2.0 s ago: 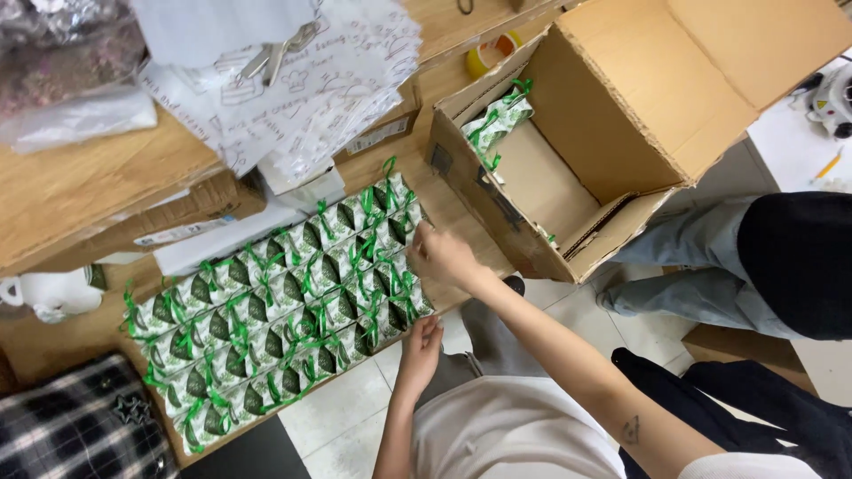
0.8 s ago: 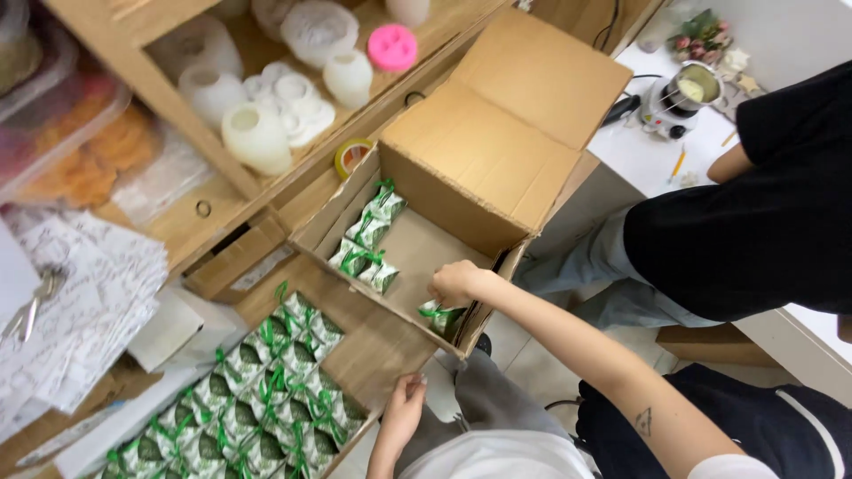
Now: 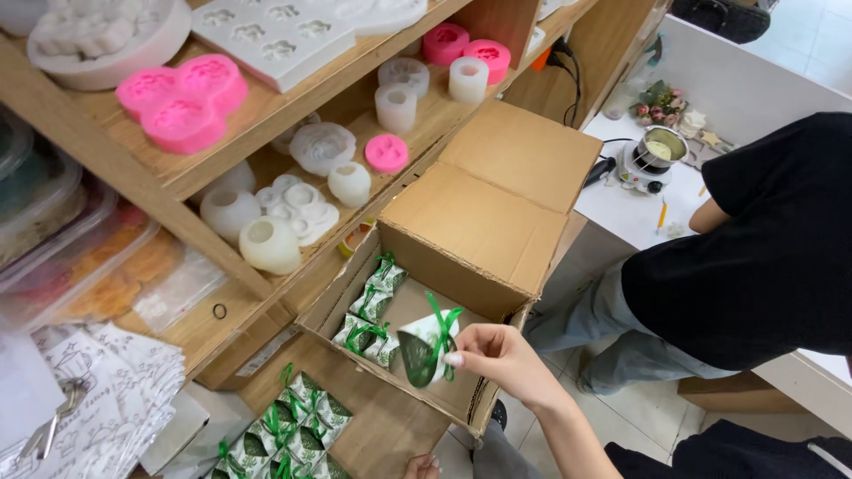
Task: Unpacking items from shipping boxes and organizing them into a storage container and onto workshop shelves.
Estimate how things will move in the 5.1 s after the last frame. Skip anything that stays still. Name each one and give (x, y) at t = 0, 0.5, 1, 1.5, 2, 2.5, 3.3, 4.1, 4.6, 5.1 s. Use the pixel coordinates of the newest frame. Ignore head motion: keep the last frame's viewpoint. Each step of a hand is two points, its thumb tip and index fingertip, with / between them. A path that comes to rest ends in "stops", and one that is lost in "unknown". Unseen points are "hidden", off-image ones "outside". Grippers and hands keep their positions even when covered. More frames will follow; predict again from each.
green and white favor box with ribbon: (426, 350) outside (354, 441) (341, 452) (362, 437) stops
green and white favor box with ribbon: (382, 349) (382, 349) (382, 349) (382, 349) (382, 349) (387, 339) (408, 323) (397, 468) (385, 465) (388, 465)
left hand: (438, 455)/(432, 454) outside outside outside outside outside outside/(448, 478) outside outside outside
right hand: (451, 361)/(459, 366) (393, 471)/(404, 471) (369, 434)/(376, 425) (353, 439)/(358, 429) outside (410, 337)/(398, 326) (410, 323)/(417, 315) (400, 465)/(408, 461) (386, 458)/(395, 453) outside

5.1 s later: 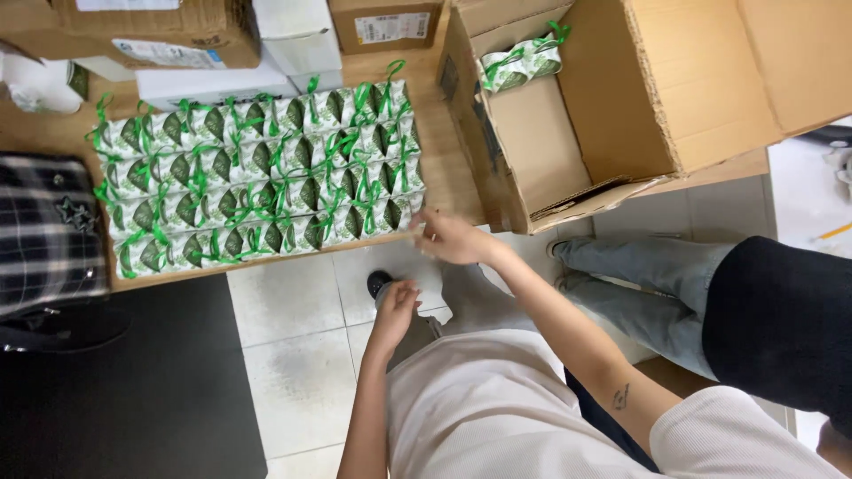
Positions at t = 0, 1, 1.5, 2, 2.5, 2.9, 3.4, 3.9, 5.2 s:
green and white favor box with ribbon: (497, 73) (489, 84) (538, 72) (414, 84) (429, 97) (422, 101) (424, 97) (420, 105) (420, 105)
green and white favor box with ribbon: (519, 64) (519, 64) (519, 64) (519, 64) (519, 64) (519, 64) (519, 64) (519, 64) (414, 177)
large open cardboard box: (559, 113) (559, 113) (548, 112) (571, 101) (585, 103) (582, 112) (578, 111) (564, 110) (556, 109)
left hand: (413, 289)/(415, 285) (499, 245)/(489, 234) (537, 201)/(485, 154) (538, 212)/(523, 201) (545, 219)/(536, 208) (543, 234)/(536, 220) (537, 230)/(529, 218) (544, 213)/(495, 172) (449, 253)/(429, 235)
right hand: (420, 242)/(423, 229) (495, 78)/(492, 75) (577, 59)/(590, 58) (436, 83)/(444, 73) (454, 91)/(455, 81) (450, 97)/(452, 84) (447, 98)/(452, 85) (524, 85)/(537, 87) (445, 176)/(449, 172)

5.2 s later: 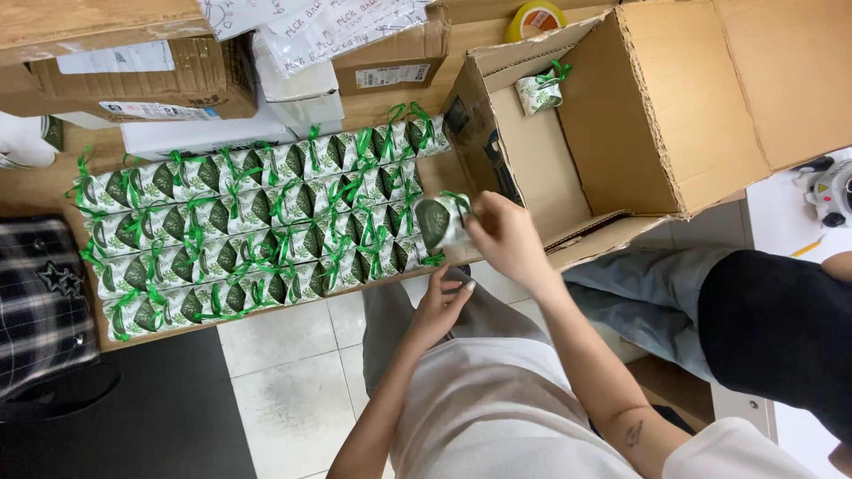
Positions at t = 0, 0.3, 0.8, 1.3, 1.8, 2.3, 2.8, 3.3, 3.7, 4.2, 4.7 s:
green and white favor box with ribbon: (442, 221) (438, 178) (428, 170) (441, 173) stops
green and white favor box with ribbon: (539, 92) (539, 92) (539, 92) (539, 92) (539, 85) (571, 97) (463, 219) (431, 208) (453, 211) stops
large open cardboard box: (566, 140) (566, 140) (566, 140) (566, 140) (566, 140) (566, 140) (566, 140) (566, 140) (566, 140) (551, 157) (550, 152)
left hand: (469, 286)/(444, 264) (461, 297)/(440, 273) (456, 297)/(438, 279) (458, 296)/(446, 283) (477, 291)/(464, 281) (462, 283)/(452, 274) (460, 292)/(451, 281) (443, 311)/(439, 295) (449, 308)/(443, 291) (533, 228)/(491, 197) (548, 210)/(486, 200)
right hand: (474, 220)/(479, 216) (453, 185)/(455, 169) (446, 175)/(448, 164) (503, 259)/(476, 237) (561, 81)/(556, 66) (587, 104)/(599, 106) (476, 227)/(482, 219) (453, 213)/(458, 201) (471, 288)/(457, 271) (796, 186)/(805, 188) (799, 139)/(819, 153)

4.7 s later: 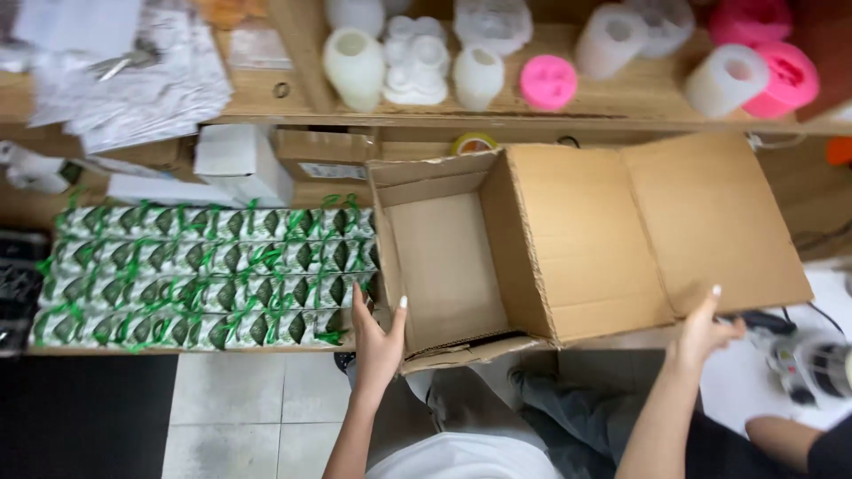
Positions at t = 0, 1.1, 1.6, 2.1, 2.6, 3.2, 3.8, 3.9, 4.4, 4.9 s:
large open cardboard box: (463, 259) (476, 276) stops
small taped cardboard parcel: (326, 154) (331, 178) (360, 175) (394, 172) (389, 197) (470, 224) (451, 215) (451, 214) (455, 212) (405, 216)
left hand: (402, 306)/(353, 285) (236, 376)/(225, 359) (252, 360)/(258, 346) (280, 339)/(289, 323) (299, 333)/(307, 319) (342, 338)/(346, 328) (373, 356)/(372, 344) (377, 354)/(376, 343) (338, 333)/(338, 319) (132, 265)/(134, 259)
right hand: (710, 293)/(739, 312) (309, 169)/(292, 125) (338, 153)/(337, 118) (357, 169)/(367, 147) (415, 224)/(409, 187) (476, 261)/(465, 180) (458, 244)/(434, 192) (452, 233)/(429, 196) (445, 246)/(429, 197) (390, 254)/(391, 209)

